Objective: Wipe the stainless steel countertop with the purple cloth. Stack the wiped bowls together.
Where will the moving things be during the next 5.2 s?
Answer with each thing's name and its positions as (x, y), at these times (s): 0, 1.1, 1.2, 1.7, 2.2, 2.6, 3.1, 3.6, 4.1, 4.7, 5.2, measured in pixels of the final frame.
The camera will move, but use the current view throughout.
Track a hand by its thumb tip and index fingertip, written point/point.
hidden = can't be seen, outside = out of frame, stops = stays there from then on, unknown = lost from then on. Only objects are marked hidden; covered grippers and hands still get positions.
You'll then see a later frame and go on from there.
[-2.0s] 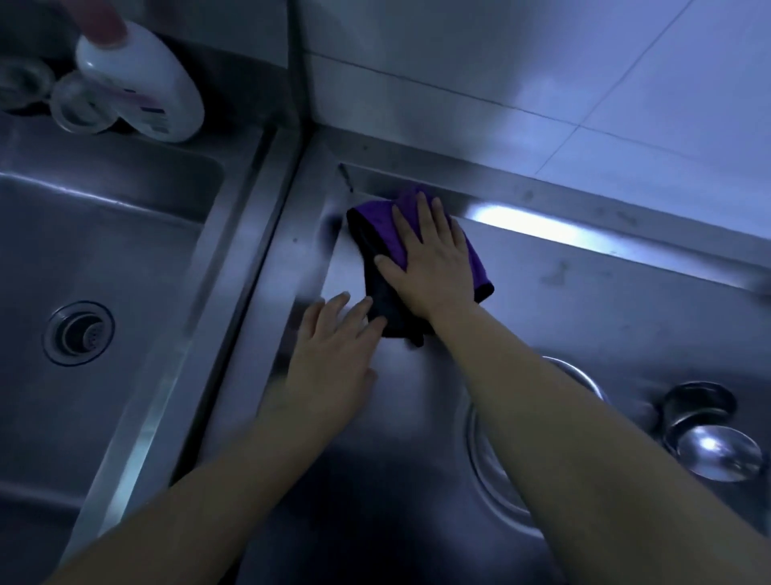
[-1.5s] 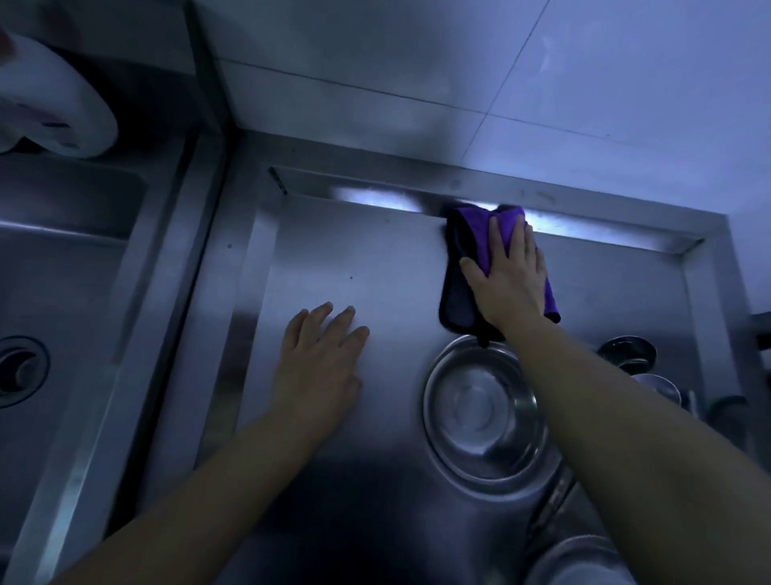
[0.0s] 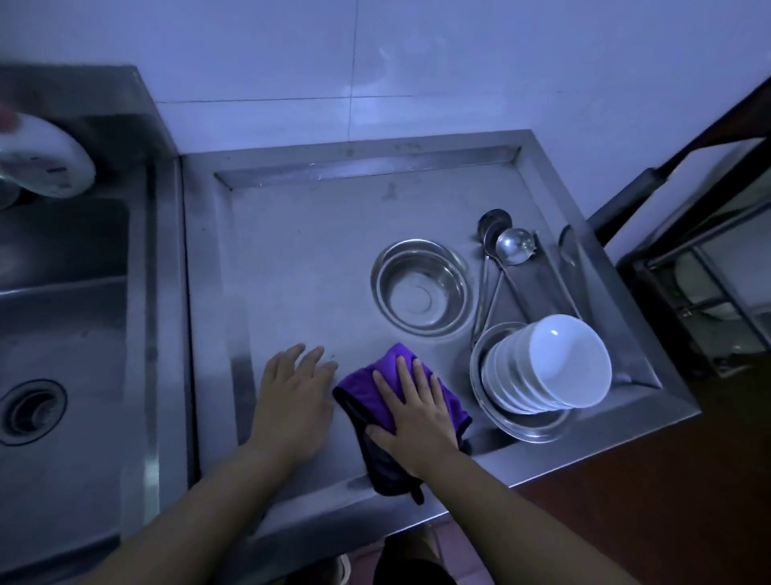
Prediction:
purple cloth with black edging: (400, 416) (390, 396) stops
stack of white bowls in steel basins: (540, 374) (500, 385) (500, 384) (499, 385) (489, 375) (436, 325) (331, 277) (305, 250) (302, 237) (270, 194) (258, 180)
left hand: (320, 415)/(324, 375) (523, 328)/(516, 341) (523, 328)/(516, 342) (496, 368)/(498, 356) (471, 362)/(475, 351) (407, 326)/(411, 313) (281, 280)/(283, 267) (248, 249)/(257, 237) (269, 273)/(262, 244) (232, 232)/(224, 219) (223, 227)/(216, 217)
right hand: (367, 424)/(377, 367) (605, 351)/(572, 353) (603, 351)/(571, 351) (572, 374)/(562, 351) (558, 358)/(552, 339) (498, 313)/(484, 289) (375, 262)/(358, 237) (344, 237)/(330, 218) (348, 248)/(344, 226) (318, 212)/(314, 197) (326, 238)/(325, 220)

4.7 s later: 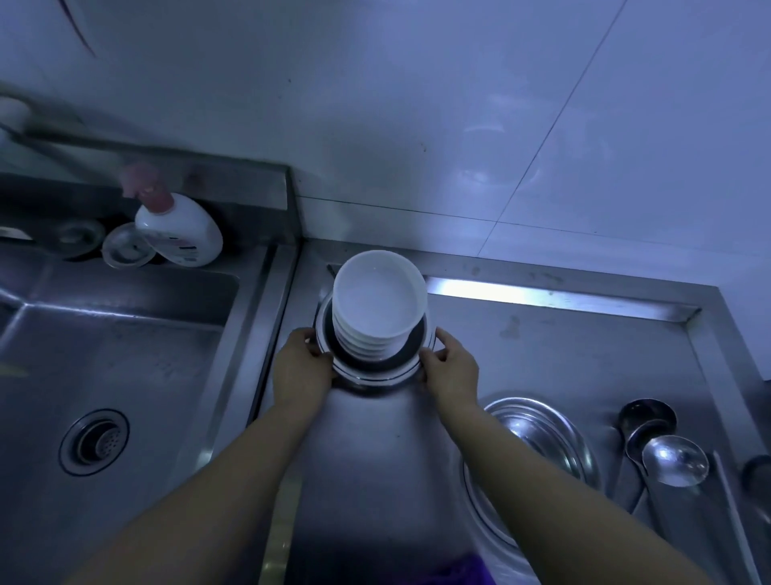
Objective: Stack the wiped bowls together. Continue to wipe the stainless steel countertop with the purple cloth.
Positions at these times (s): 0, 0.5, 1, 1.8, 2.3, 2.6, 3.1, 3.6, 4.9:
purple cloth with black edging: (464, 573) (464, 573) outside (487, 335) (547, 349) (472, 376) (424, 559) outside outside
stack of white bowls in steel basins: (377, 316) (371, 298) stops
steel tongs: (747, 513) (747, 513) (747, 513) (747, 513) (747, 513) (747, 513) (747, 513) (747, 513) (741, 537)
left hand: (325, 356)/(322, 335) (317, 349)/(314, 335) (362, 482)/(369, 459) (414, 459)/(424, 391) (411, 459)/(425, 390) (412, 467)/(417, 417) (384, 528)/(390, 509) outside (685, 548)/(672, 558)
right hand: (425, 350)/(424, 328) (426, 393)/(430, 366) outside (458, 339)/(483, 304) (512, 339)/(551, 320) (438, 382)/(465, 340) outside/(396, 529) outside outside

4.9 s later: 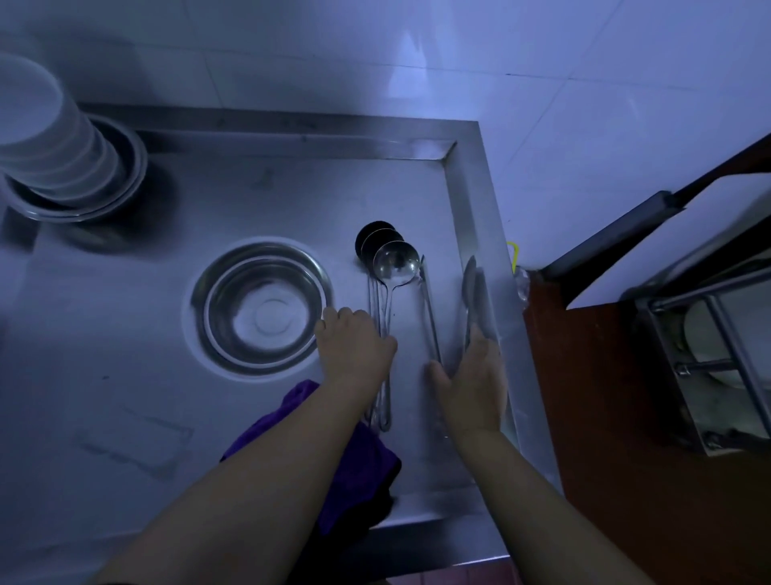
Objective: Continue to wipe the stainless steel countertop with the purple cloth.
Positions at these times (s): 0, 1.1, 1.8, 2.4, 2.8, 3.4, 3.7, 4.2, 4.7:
purple cloth with black edging: (343, 464) (343, 464) (343, 464) (330, 455) (352, 386) (350, 246) (296, 187) (404, 193) (416, 273)
bunch of steel ladles: (388, 258) (130, 321) (36, 354) stops
steel tongs: (451, 326) (231, 351) (108, 392) stops
left hand: (384, 336)/(365, 344) (32, 439)/(80, 445) outside (122, 431)/(123, 385) (247, 380)/(248, 335) (316, 290)/(274, 231) (328, 286)/(272, 226) (343, 301)/(317, 236) (342, 304)/(318, 248)
right hand: (432, 365)/(471, 328) (192, 422)/(232, 372) (46, 466)/(108, 404) (256, 472)/(262, 416) (292, 396)/(301, 356) (306, 253)/(295, 220) (257, 199)/(250, 163) (366, 199)/(367, 162) (374, 280)/(378, 239)

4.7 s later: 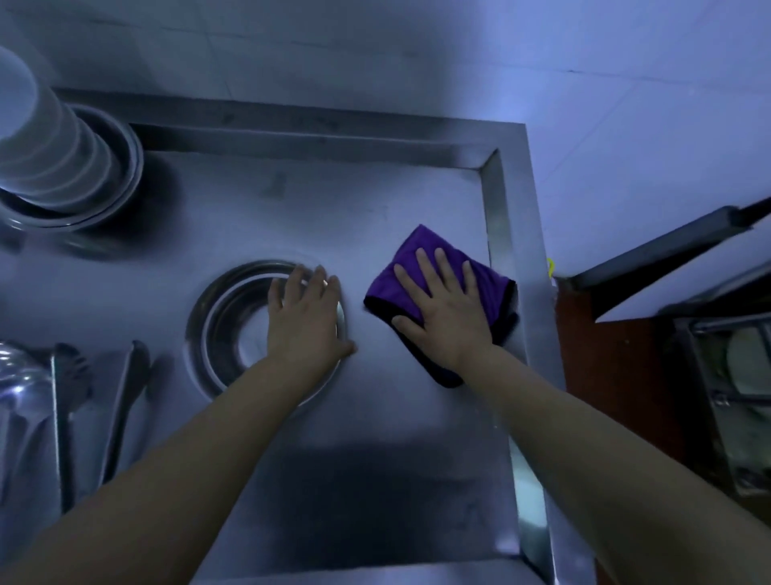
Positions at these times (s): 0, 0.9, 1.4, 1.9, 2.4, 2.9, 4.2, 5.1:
purple cloth with black edging: (441, 302) (400, 483) (449, 319) (451, 210) (472, 373) (462, 498) (341, 344) (359, 330)
left hand: (354, 339)/(331, 271) (318, 428)/(315, 365) (354, 412)/(368, 312) (354, 414)/(368, 309) (355, 423)/(363, 316) (254, 465)/(245, 400) (233, 417)/(242, 370) (237, 419)/(243, 368)
right hand: (392, 314)/(400, 264) (357, 558)/(345, 485) (407, 336)/(418, 282) (408, 213)/(419, 171) (427, 387)/(439, 334) (376, 494)/(434, 452) (260, 369)/(260, 363) (276, 339)/(286, 330)

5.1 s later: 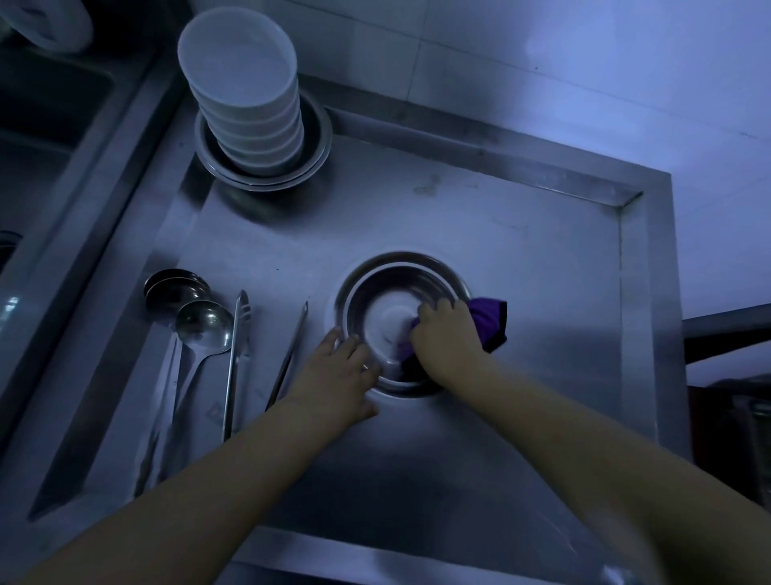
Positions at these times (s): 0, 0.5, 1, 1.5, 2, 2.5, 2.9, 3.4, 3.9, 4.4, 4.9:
purple cloth with black edging: (460, 338) (465, 406) (568, 465) (421, 525) (595, 550) (593, 346) (623, 431) outside (372, 542) (299, 549) outside
left hand: (380, 396)/(383, 350) (377, 400)/(382, 350) (378, 466)/(389, 409) (361, 481)/(373, 415) (455, 528)/(473, 465) (492, 510)/(510, 431) (494, 513)/(514, 437) (467, 561)/(470, 509) (296, 574)/(314, 515) outside unknown
right hand: (418, 330)/(420, 323) (456, 405)/(421, 382) (509, 474)/(531, 423) (389, 584)/(370, 544) (580, 584)/(559, 525) (575, 368)/(569, 325) (609, 466)/(602, 414) outside outside/(309, 557) outside/(270, 579) unknown

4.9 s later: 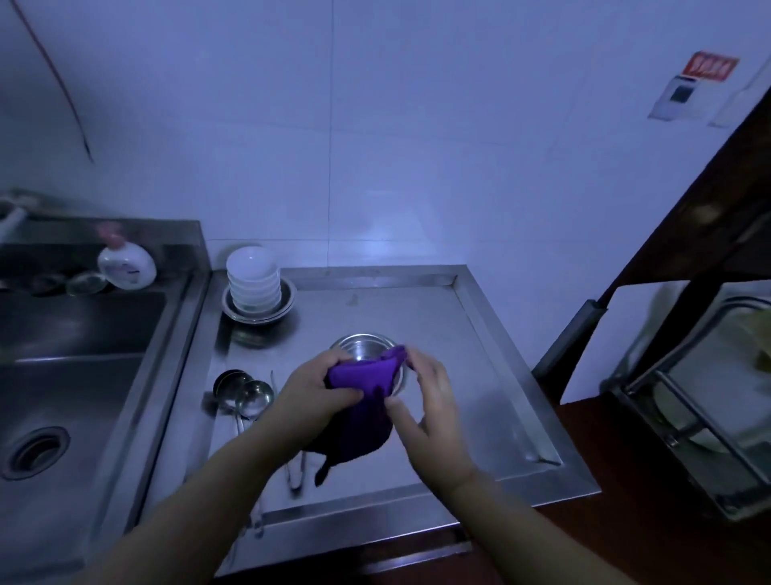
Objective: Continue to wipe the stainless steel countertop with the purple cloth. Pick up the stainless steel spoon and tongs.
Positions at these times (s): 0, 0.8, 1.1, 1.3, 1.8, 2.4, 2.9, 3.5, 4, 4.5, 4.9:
purple cloth with black edging: (359, 404) (420, 393) (470, 397) (511, 417) (523, 470) (499, 449) (499, 449) (499, 449) (499, 449) hidden hidden
bunch of steel ladles: (245, 396) (245, 396) (245, 396) (245, 396) (245, 396) (245, 396) (244, 395) (249, 398) (199, 366) outside hidden
steel tongs: (293, 464) (293, 464) (293, 464) (293, 464) (293, 464) (293, 464) (293, 464) (297, 422) (294, 390) (88, 428) outside
left hand: (357, 396)/(362, 375) (434, 373)/(418, 342) (434, 403)/(433, 398) (472, 426)/(474, 423) (495, 440)/(494, 436) (364, 434)/(360, 424) (251, 459)/(230, 456) (221, 460)/(218, 453) (172, 447)/(172, 441) outside unknown
right hand: (386, 395)/(400, 346) (430, 356)/(442, 364) (509, 359)/(518, 373) (566, 396)/(572, 410) (561, 426)/(568, 435) (458, 396)/(454, 397) (322, 429)/(319, 424) (294, 434)/(297, 434) (295, 414)/(297, 415) (118, 458)/(121, 456) outside

